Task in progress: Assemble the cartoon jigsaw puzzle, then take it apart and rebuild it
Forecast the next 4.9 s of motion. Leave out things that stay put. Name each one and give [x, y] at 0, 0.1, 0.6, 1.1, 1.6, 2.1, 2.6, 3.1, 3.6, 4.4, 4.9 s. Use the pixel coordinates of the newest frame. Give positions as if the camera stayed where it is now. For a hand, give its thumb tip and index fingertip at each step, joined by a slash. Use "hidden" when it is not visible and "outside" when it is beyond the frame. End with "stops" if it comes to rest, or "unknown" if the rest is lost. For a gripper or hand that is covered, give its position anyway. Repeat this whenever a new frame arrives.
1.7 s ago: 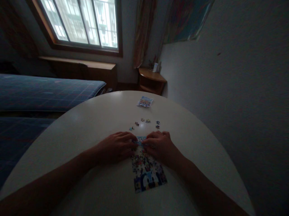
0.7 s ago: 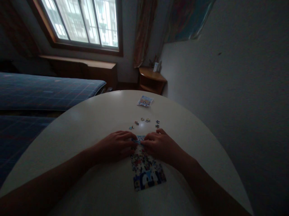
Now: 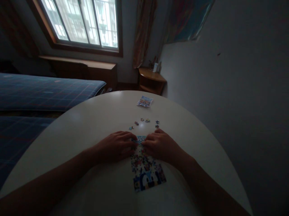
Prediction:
left hand: [133, 151]/[139, 148] [133, 151]/[138, 148] [133, 152]/[139, 148] [136, 153]/[144, 146] [137, 154]/[144, 148] [138, 154]/[144, 147] [137, 150]/[144, 147] [127, 151]/[129, 150] [130, 157]/[135, 157] [129, 156]/[129, 156] [135, 153]/[134, 157]
right hand: [146, 147]/[145, 148] [146, 147]/[144, 147] [155, 144]/[151, 144] [149, 147]/[150, 145] [149, 147]/[150, 146] [150, 145]/[149, 144] [145, 151]/[144, 149] [143, 155]/[142, 149] [139, 156]/[137, 156] [138, 168]/[137, 158] [138, 167]/[137, 158]

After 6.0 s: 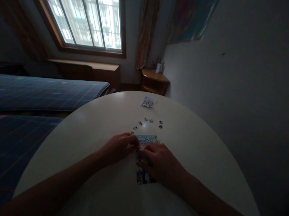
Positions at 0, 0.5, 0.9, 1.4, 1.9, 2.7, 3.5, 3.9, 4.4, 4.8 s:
left hand: [135, 146]/[136, 147] [135, 146]/[138, 149] [135, 146]/[138, 150] [135, 151]/[139, 151] [137, 156]/[142, 152] [138, 158]/[141, 152] [140, 157]/[149, 148] stops
right hand: [141, 163]/[139, 157] [141, 162]/[138, 157] [141, 162]/[138, 156] [140, 159]/[137, 155] [165, 142]/[161, 142] [160, 143]/[158, 141] [161, 144]/[158, 138] [161, 144]/[160, 143] [158, 144]/[157, 143] [157, 145]/[153, 142]

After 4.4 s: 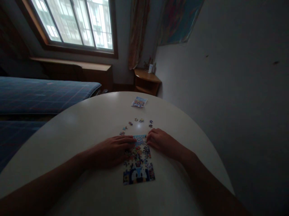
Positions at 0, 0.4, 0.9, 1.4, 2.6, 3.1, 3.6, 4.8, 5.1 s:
left hand: [128, 157]/[137, 148] [129, 158]/[138, 148] [129, 158]/[137, 148] [128, 157]/[137, 147] [128, 161]/[134, 141] [129, 162]/[135, 142] [129, 160]/[138, 146] [128, 160]/[138, 146] [128, 159]/[140, 148]
right hand: [148, 143]/[147, 142] [147, 144]/[143, 142] [148, 145]/[144, 146] [145, 151]/[141, 137] [146, 151]/[142, 140] [145, 150]/[142, 140] [140, 152]/[140, 148] [140, 150]/[139, 148] [140, 150]/[140, 147]

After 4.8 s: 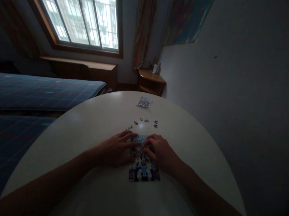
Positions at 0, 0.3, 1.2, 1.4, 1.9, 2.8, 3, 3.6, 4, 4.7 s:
right hand: [145, 150]/[144, 147] [145, 149]/[145, 146] [145, 158]/[145, 147] [148, 153]/[150, 144] [154, 151]/[154, 148] [153, 154]/[152, 142] [153, 156]/[151, 143] [153, 155]/[151, 143] [153, 154]/[152, 144] [145, 150]/[142, 143]

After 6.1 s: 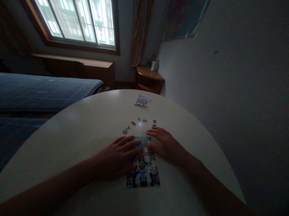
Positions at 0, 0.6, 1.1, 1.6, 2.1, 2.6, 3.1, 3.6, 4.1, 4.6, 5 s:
light blue jigsaw piece: [127, 128] [127, 128] [127, 128] [127, 128] [127, 128] [127, 128] [127, 128] [127, 129] [128, 131] [137, 141] [150, 138]
left hand: [134, 166]/[145, 151] [134, 173]/[144, 152] [128, 156]/[140, 143] [122, 139]/[128, 127] [124, 133]/[126, 129] [126, 132]/[125, 132] [125, 131]/[127, 126] [127, 128]/[127, 130] [126, 129]/[127, 130] [138, 140]/[136, 140] [142, 167]/[150, 148]
right hand: [150, 146]/[145, 134] [147, 145]/[144, 137] [147, 153]/[145, 137] [156, 134]/[154, 124] [155, 135]/[153, 125] [155, 135]/[153, 125] [155, 135]/[153, 126] [155, 135]/[152, 126] [155, 135]/[152, 126] [141, 142]/[138, 139] [151, 137]/[150, 138]

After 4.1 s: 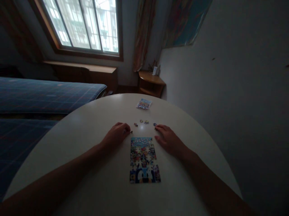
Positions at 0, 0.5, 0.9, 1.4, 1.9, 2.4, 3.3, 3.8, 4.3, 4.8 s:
light blue jigsaw piece: [131, 132] [140, 141] [151, 139] stops
dark blue jigsaw piece: [156, 128] [156, 128] [156, 128] [156, 128] [156, 129] [156, 135] [157, 141] [157, 141] [156, 156] [154, 160]
left hand: [129, 131]/[130, 132] [140, 140]/[138, 141] [144, 165]/[152, 148] [143, 166]/[151, 150] [144, 167]/[150, 150] [144, 166]/[151, 148] [144, 168]/[151, 151] [142, 169]/[151, 153] [141, 183]/[153, 173] [142, 185]/[153, 175]
right hand: [156, 136]/[153, 128] [143, 142]/[140, 140] [152, 139]/[151, 139] [151, 141]/[150, 141] [157, 133]/[155, 131] [157, 137]/[156, 134] [158, 143]/[157, 140] [158, 144]/[157, 141] [155, 154]/[154, 156] [155, 162]/[157, 163]

